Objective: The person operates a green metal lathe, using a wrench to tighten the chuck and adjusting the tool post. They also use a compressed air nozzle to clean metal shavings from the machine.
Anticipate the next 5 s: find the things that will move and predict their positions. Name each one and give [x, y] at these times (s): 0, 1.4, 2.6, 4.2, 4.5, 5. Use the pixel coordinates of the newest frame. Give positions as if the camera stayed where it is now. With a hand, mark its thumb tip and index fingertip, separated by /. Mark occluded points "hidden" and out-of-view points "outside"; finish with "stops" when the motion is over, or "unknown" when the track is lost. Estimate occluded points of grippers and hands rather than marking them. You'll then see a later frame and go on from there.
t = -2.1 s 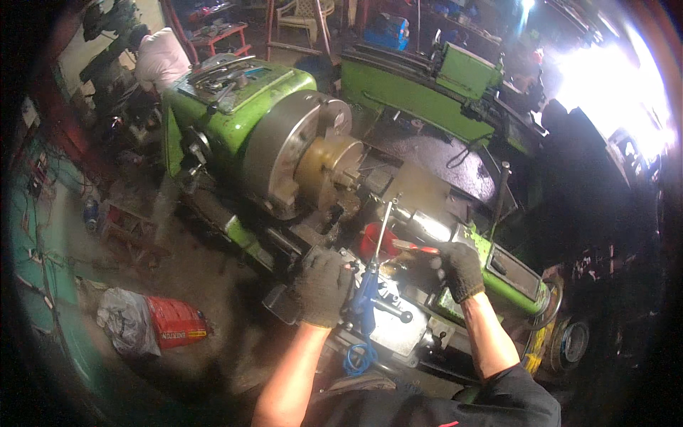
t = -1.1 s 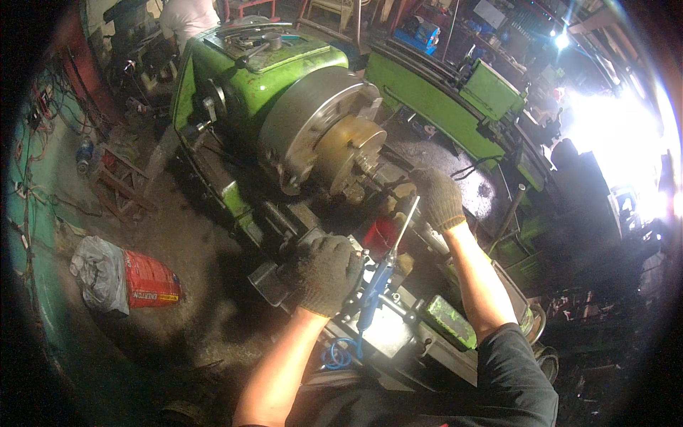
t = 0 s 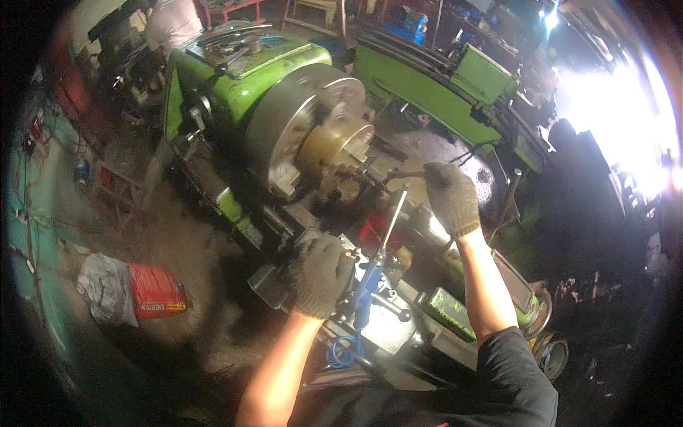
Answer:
small red-handled brush: [407, 174] [405, 236] [394, 180] [377, 179] stops
right hand: [429, 181]/[427, 169] [426, 238]/[425, 233] [418, 186]/[415, 176] [397, 172]/[394, 174] stops

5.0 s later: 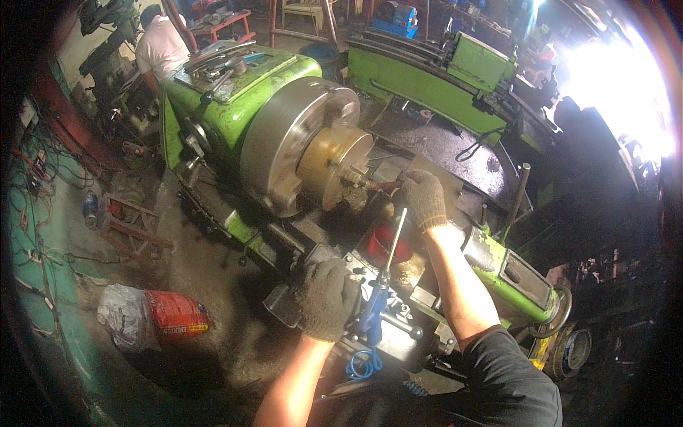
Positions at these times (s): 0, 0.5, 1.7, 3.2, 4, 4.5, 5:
small red-handled brush: [382, 186] [382, 178] [430, 199] hidden hidden hidden hidden
metal tailstock handwheel: [555, 312] [555, 312] [555, 312] [554, 311] [541, 306] [543, 306] [554, 308]
left hand: [351, 277]/[346, 267] [351, 276]/[345, 266] [353, 277]/[346, 269] [331, 243]/[327, 230] [311, 269]/[299, 255] [322, 268]/[311, 258] [332, 265]/[327, 259]
right hand: [407, 180]/[403, 179] [399, 180]/[400, 174] [459, 200]/[456, 197] [532, 333]/[554, 320] [535, 320]/[536, 316] [537, 324]/[541, 317] [558, 302]/[563, 296]

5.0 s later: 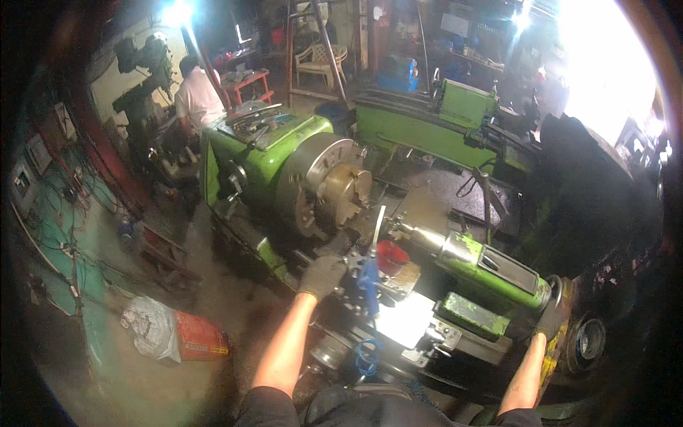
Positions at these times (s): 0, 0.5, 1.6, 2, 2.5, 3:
right hand: [553, 292]/[560, 288] [576, 297]/[567, 296] [564, 291]/[558, 281] [563, 285]/[558, 281] [559, 283]/[552, 281] [554, 277]/[548, 276]

